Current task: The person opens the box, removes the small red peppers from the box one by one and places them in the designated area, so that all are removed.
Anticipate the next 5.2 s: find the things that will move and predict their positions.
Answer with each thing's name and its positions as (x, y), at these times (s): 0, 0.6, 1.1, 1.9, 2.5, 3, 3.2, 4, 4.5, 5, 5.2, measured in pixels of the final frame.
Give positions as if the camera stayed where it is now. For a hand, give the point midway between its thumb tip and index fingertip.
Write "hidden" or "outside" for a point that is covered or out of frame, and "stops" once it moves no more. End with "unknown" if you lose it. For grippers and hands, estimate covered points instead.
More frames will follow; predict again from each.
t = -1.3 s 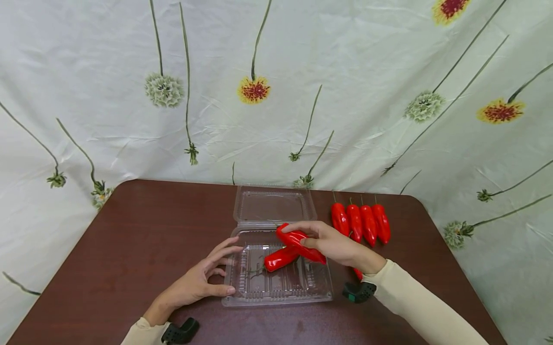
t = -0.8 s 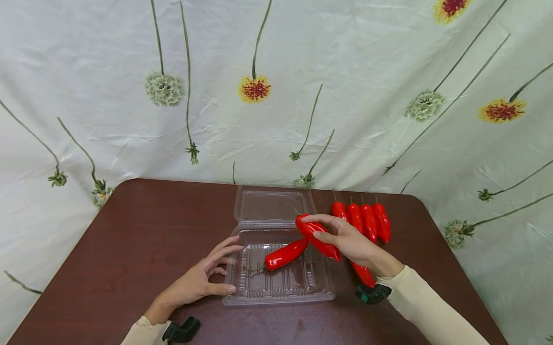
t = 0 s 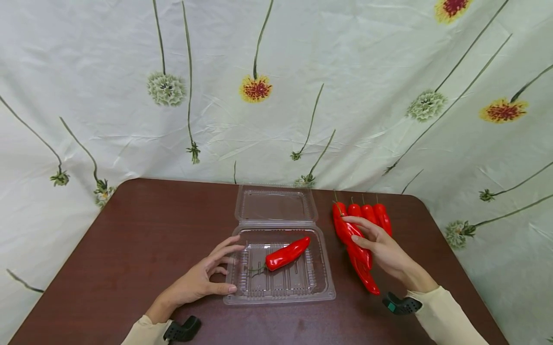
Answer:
red pepper: (353, 241) (370, 251) (376, 261) stops
right hand: (335, 227) (353, 233) (360, 244) (359, 249) (360, 251) (365, 250) (370, 244) (340, 233) (308, 233) (277, 253) (276, 258)

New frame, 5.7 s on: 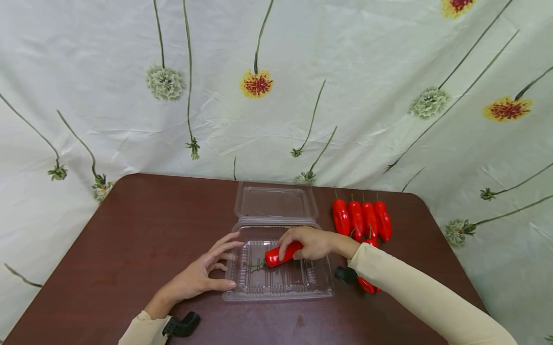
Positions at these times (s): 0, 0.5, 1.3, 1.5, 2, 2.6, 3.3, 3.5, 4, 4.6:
red pepper: (286, 253) (286, 256) (287, 259) (288, 260) (286, 259) (285, 250) (305, 228) (312, 225) (337, 224) (372, 238)
right hand: (278, 258) (279, 260) (276, 267) (276, 268) (273, 267) (271, 257) (290, 231) (297, 226) (322, 221) (357, 231)

